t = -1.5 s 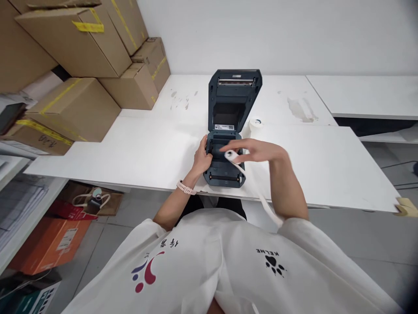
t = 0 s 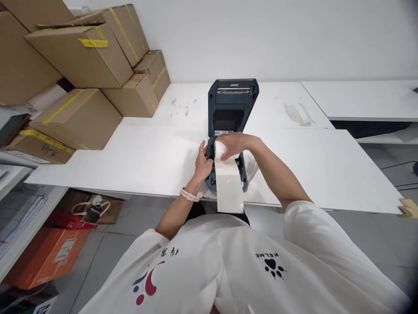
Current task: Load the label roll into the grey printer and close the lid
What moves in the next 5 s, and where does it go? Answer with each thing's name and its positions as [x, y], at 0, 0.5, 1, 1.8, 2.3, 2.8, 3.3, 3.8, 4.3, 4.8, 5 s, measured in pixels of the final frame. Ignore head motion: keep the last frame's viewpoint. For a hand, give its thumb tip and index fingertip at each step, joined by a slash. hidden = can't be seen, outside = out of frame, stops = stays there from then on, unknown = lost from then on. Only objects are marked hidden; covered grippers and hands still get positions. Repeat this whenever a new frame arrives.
grey label printer's hinged lid: [232, 106] [232, 106] [232, 106] [232, 106] [232, 106] [228, 155] [227, 160] [227, 160] [227, 160] [227, 160] [230, 150]
left hand: [212, 161]/[204, 140] [212, 160]/[205, 139] [212, 160]/[205, 140] [213, 159]/[206, 142] [219, 173]/[207, 160] [199, 163]/[194, 153] [217, 171]/[210, 161] [221, 197]/[216, 207] [211, 188]/[208, 202] [207, 178]/[205, 162] [204, 164]/[206, 148]
right hand: [223, 160]/[218, 148] [224, 172]/[216, 163] [219, 192]/[214, 177] [218, 192]/[213, 177] [268, 112]/[261, 99] [252, 157]/[236, 155] [241, 177]/[232, 166] [237, 179]/[231, 167] [229, 181]/[226, 171] [245, 186]/[249, 166] [254, 175]/[256, 151]

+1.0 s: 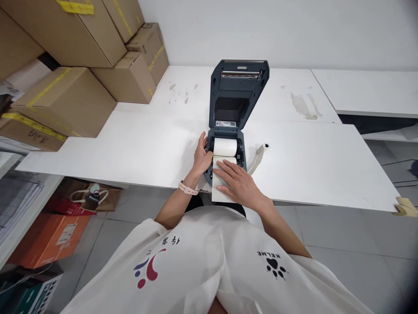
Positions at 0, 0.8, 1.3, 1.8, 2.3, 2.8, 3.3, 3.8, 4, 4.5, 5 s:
grey label printer's hinged lid: [236, 93] [236, 93] [236, 93] [229, 149] [228, 153] [227, 154] [227, 154] [227, 153] [232, 143] [234, 94] [236, 93]
left hand: [211, 153]/[205, 131] [212, 152]/[206, 133] [218, 167]/[206, 152] [198, 156]/[193, 145] [217, 165]/[210, 154] [219, 191]/[214, 201] [210, 182]/[206, 196] [206, 172]/[204, 155] [204, 158]/[206, 141] [211, 153]/[209, 140] [210, 154]/[209, 143]
right hand: [217, 186]/[213, 171] [217, 186]/[212, 170] [277, 103]/[270, 86] [256, 153]/[238, 149] [242, 172]/[233, 161] [238, 174]/[231, 162] [228, 175]/[226, 165] [245, 181]/[250, 160] [256, 172]/[259, 145] [255, 85]/[267, 58] [221, 153]/[218, 139]

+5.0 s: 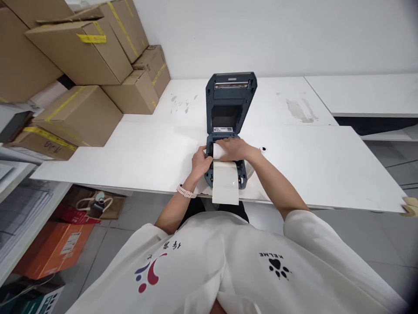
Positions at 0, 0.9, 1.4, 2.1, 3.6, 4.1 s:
grey label printer's hinged lid: [229, 102] [229, 102] [229, 102] [229, 102] [229, 102] [226, 155]
small narrow white label roll: [263, 150] [263, 150] [269, 152] [224, 156] stops
large wide white label roll: [224, 150] [264, 127] stops
left hand: [209, 158]/[209, 148] [208, 159]/[207, 147] [209, 159]/[208, 147] [214, 157]/[209, 147] [220, 173]/[208, 157] [208, 156]/[204, 149]
right hand: [219, 157]/[216, 144] [256, 127]/[267, 118] [266, 154]/[255, 147] [223, 171]/[217, 164] [271, 96]/[267, 77] [248, 160]/[231, 154]

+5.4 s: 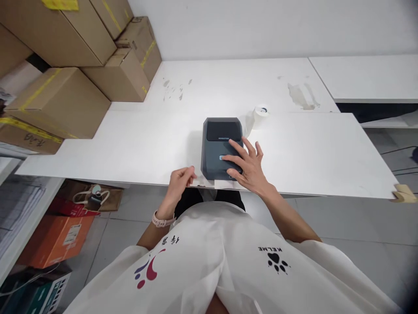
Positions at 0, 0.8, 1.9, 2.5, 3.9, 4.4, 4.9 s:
grey label printer's hinged lid: [222, 147] [227, 87] [227, 88] [227, 88] [227, 88] [228, 87] [224, 147]
small narrow white label roll: [221, 148] [221, 148] [268, 135] [266, 138] stops
large wide white label roll: [260, 116] [260, 116] [260, 116] [274, 107] [222, 143] stops
left hand: [197, 170]/[197, 181] [214, 148]/[206, 135] [206, 151]/[205, 134] [207, 151]/[204, 134] unknown
right hand: [229, 171]/[223, 161] [250, 49]/[247, 29] [266, 142]/[267, 133] [272, 104]/[260, 99] [220, 174]/[217, 168] [262, 89]/[258, 71] [243, 162]/[230, 150]

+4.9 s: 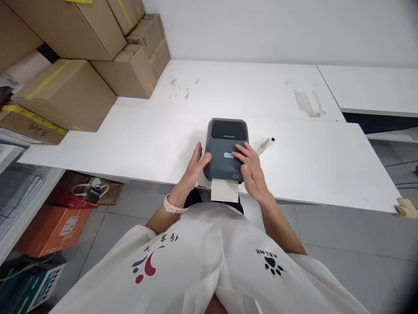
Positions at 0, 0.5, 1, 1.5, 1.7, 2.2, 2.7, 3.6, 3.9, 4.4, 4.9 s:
grey label printer's hinged lid: [227, 147] [227, 149] [227, 150] [227, 150] [227, 148] [236, 93] [236, 87] stops
small narrow white label roll: [270, 142] [270, 142] [270, 142] [270, 142] [270, 142] [270, 142] [270, 142] [270, 142] [262, 146] [249, 155] [220, 146]
large wide white label roll: [225, 144] [225, 144] [225, 144] [225, 144] [225, 144] [225, 144] [224, 142] [261, 117] stops
left hand: [206, 151]/[200, 141] [213, 164]/[206, 151] [223, 192]/[210, 203] [201, 166]/[202, 151] [202, 164]/[204, 147] [209, 150]/[207, 137] stops
right hand: [246, 164]/[233, 151] [240, 170]/[231, 155] [237, 169]/[227, 159] [243, 174]/[244, 155] [250, 173]/[252, 152] [260, 79]/[276, 46] [221, 153]/[216, 134] [272, 117]/[273, 113] [262, 158]/[261, 142] [249, 162]/[247, 156] [224, 146]/[219, 140]

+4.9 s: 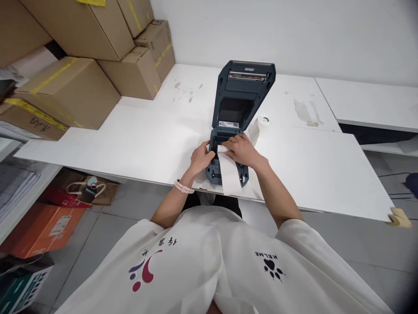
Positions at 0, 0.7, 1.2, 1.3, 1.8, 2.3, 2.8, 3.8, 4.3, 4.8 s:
grey label printer's hinged lid: [242, 94] [242, 94] [242, 94] [242, 94] [240, 129] [231, 153] [230, 152] [239, 101] [241, 95] [241, 95]
small narrow white label roll: [223, 149] [225, 151] [227, 152] [227, 152] [227, 152] [227, 152] [227, 152] [227, 152] [226, 151] [281, 144]
left hand: [211, 153]/[212, 142] [216, 152]/[214, 141] [223, 158]/[213, 143] [225, 166]/[209, 147] [202, 153]/[199, 147] [224, 163]/[216, 150] [230, 191]/[227, 202] [221, 150]/[214, 134] [213, 154]/[210, 132] [213, 154]/[210, 133]
right hand: [227, 150]/[222, 144] [224, 174]/[219, 165] [234, 172]/[228, 162] [255, 144]/[254, 129] [278, 116]/[249, 118] [242, 167]/[234, 160] [241, 168]/[231, 163] [291, 48]/[267, 44] [225, 152]/[221, 152] [274, 151]/[275, 143]

